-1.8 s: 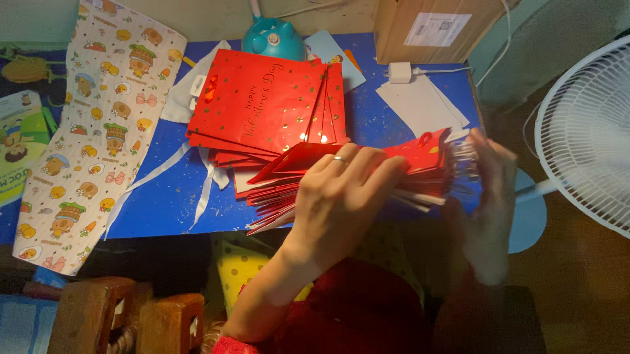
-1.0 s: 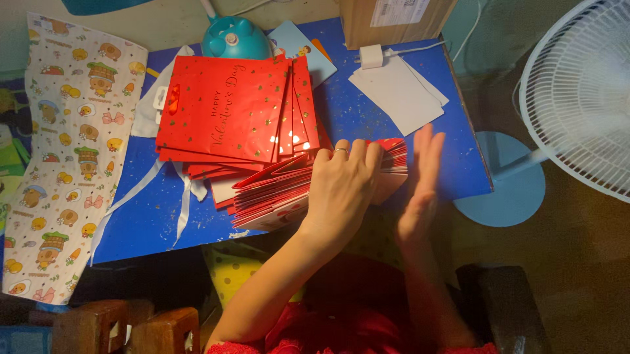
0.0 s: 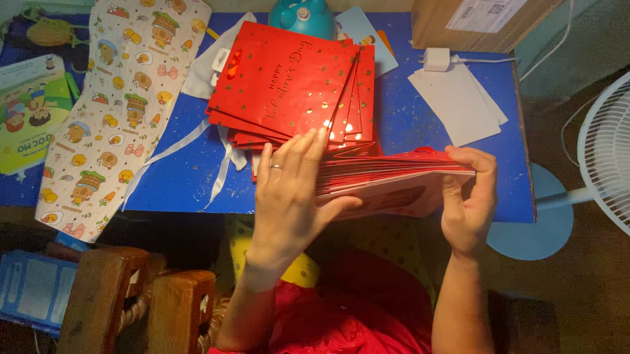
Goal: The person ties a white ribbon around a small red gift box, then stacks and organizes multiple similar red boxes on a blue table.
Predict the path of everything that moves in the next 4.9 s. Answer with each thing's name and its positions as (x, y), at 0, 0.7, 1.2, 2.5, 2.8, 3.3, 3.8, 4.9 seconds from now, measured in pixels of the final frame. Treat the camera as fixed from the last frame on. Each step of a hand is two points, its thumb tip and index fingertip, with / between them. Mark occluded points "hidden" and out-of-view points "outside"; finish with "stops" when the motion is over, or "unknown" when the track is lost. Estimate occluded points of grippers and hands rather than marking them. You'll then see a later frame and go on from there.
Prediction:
stack of pink 'Packed with Love' gift bags: (379, 182) (404, 176) (406, 181) (449, 145) (444, 152) (455, 149) stops
stack of red Valentine's gift bags: (290, 87) (290, 87) (290, 87) (290, 87) (290, 87) (290, 87) (293, 89) (269, 110)
left hand: (356, 201)/(320, 130) (356, 176)/(336, 153) (373, 199)/(340, 169) (452, 194)/(450, 148) (452, 194)/(444, 158) (428, 186)/(431, 159) (310, 156)/(305, 101) (295, 150)/(290, 124)
right hand: (444, 169)/(454, 155) (479, 164)/(487, 156) (405, 197)/(428, 152) (492, 114)/(485, 111) (475, 121)/(485, 128) (419, 146)/(424, 130) (358, 149)/(381, 120) (346, 160)/(377, 108)

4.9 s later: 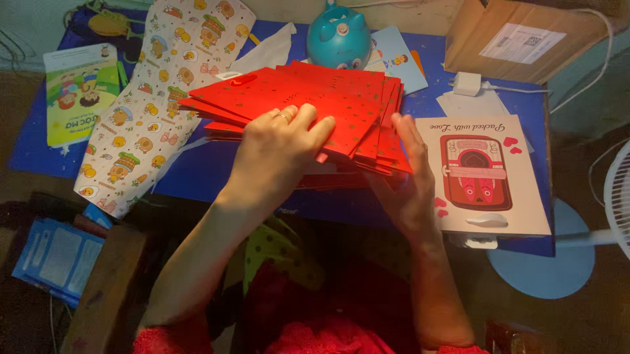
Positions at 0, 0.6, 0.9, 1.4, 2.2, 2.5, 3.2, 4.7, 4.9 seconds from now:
stack of red Valentine's gift bags: (300, 116) (309, 173) (299, 178) (311, 144) (304, 163) (303, 163) (291, 164) (326, 171) (327, 173)
left hand: (318, 156)/(317, 131) (324, 168)/(335, 149) (320, 177)/(326, 167) (334, 138)/(340, 127) (353, 178)/(349, 120) (351, 182)/(349, 120) (353, 183)/(348, 117) (287, 185)/(253, 118) (282, 171)/(271, 155)
right hand: (366, 172)/(402, 125) (356, 204)/(368, 183) (346, 202)/(362, 182) (354, 168)/(374, 149) (353, 185)/(388, 150) (366, 186)/(417, 145) (376, 185)/(410, 139) (389, 171)/(396, 146) (392, 173)/(397, 158)

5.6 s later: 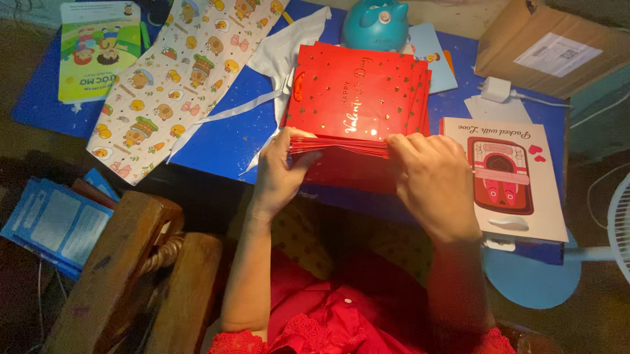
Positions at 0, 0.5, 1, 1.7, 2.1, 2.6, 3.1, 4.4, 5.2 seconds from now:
stack of red Valentine's gift bags: (354, 159) (389, 147) (367, 155) (370, 157) (368, 160) (355, 183) (540, 144) (510, 176) (510, 176)
stack of red Valentine's gift bags: (357, 93) (357, 93) (357, 93) (357, 93) (357, 93) (357, 93) (357, 93) (346, 101) (354, 102)
left hand: (320, 153)/(310, 138) (328, 169)/(219, 137) (348, 171)/(309, 118) (312, 138)/(310, 118) (314, 158)/(304, 119) (309, 183)/(310, 159) (475, 193)/(492, 177) (358, 161)/(358, 111) (298, 124)/(282, 103)
right hand: (404, 164)/(392, 141) (453, 196)/(457, 168) (384, 184)/(394, 160) (394, 173)/(442, 140) (396, 166)/(434, 141) (402, 195)/(419, 167) (606, 217)/outside (371, 193)/(390, 162) (350, 158)/(362, 123)

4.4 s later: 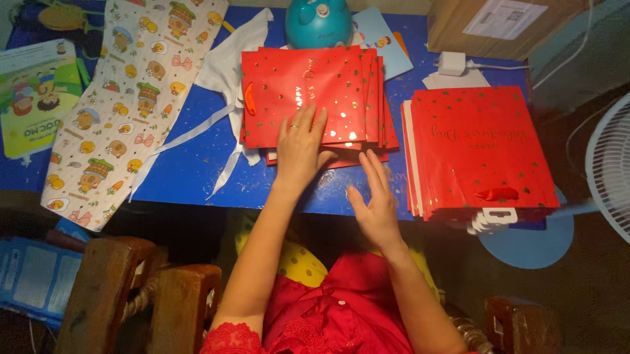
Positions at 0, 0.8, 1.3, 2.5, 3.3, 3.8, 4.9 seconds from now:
stack of red Valentine's gift bags: (311, 98) (319, 98) (324, 84) (344, 89) (299, 152) (311, 164) (321, 154)
left hand: (334, 157)/(323, 107) (265, 132)/(245, 114) (282, 125)/(262, 98) (291, 133)/(257, 89) (327, 151)/(315, 130) (352, 172)/(343, 135) (276, 173)/(207, 142)
right hand: (350, 188)/(363, 154) (325, 155)/(329, 119) (312, 155)/(332, 111) (377, 125)/(370, 96) (372, 184)/(390, 160) (373, 189)/(416, 150) (368, 152)/(383, 130)

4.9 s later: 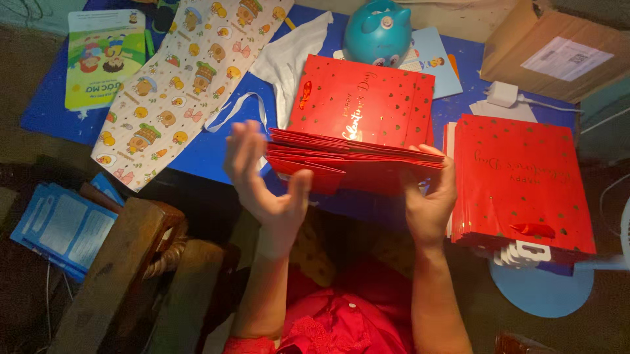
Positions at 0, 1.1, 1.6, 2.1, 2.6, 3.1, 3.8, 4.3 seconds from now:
stack of red Valentine's gift bags: (352, 160) (349, 158) (351, 173) (355, 176) (325, 203) (385, 191) (504, 183) (521, 184)
left hand: (315, 169)/(258, 128) (351, 165)/(351, 124) (360, 177)/(356, 164) (357, 181)/(358, 155) (317, 226)/(323, 219) (368, 242)/(383, 246) (445, 186)/(464, 175) (429, 189)/(462, 173)
right hand: (401, 167)/(421, 148) (368, 186)/(398, 135) (409, 190)/(404, 166) (383, 203)/(455, 156) (442, 215)/(406, 183) (478, 228)/(473, 191) (551, 244)/(558, 226) (582, 254)/(597, 237)

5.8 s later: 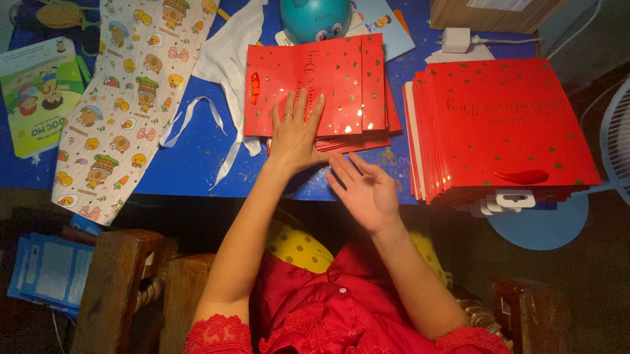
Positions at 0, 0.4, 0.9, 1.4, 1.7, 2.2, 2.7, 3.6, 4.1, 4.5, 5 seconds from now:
stack of red Valentine's gift bags: (317, 88) (313, 84) (313, 70) (303, 123) (295, 124) (294, 126) (285, 124) (271, 129) (262, 133) (231, 124) (268, 124)
left hand: (339, 158)/(324, 90) (319, 146)/(316, 89) (297, 77)/(306, 63) (291, 122)/(297, 96) (305, 152)/(316, 86) (345, 140)/(332, 78) (341, 142)/(333, 73) (337, 144)/(329, 55) (352, 116)/(354, 79) (203, 144)/(198, 85) (279, 147)/(227, 78)
right hand: (365, 165)/(352, 156) (349, 168)/(348, 136) (356, 152)/(369, 120) (340, 155)/(387, 116) (338, 153)/(375, 112) (359, 141)/(400, 110) (403, 140)/(413, 106) (373, 130)/(399, 85) (355, 114)/(356, 105) (392, 134)/(393, 117) (394, 131)/(398, 112)

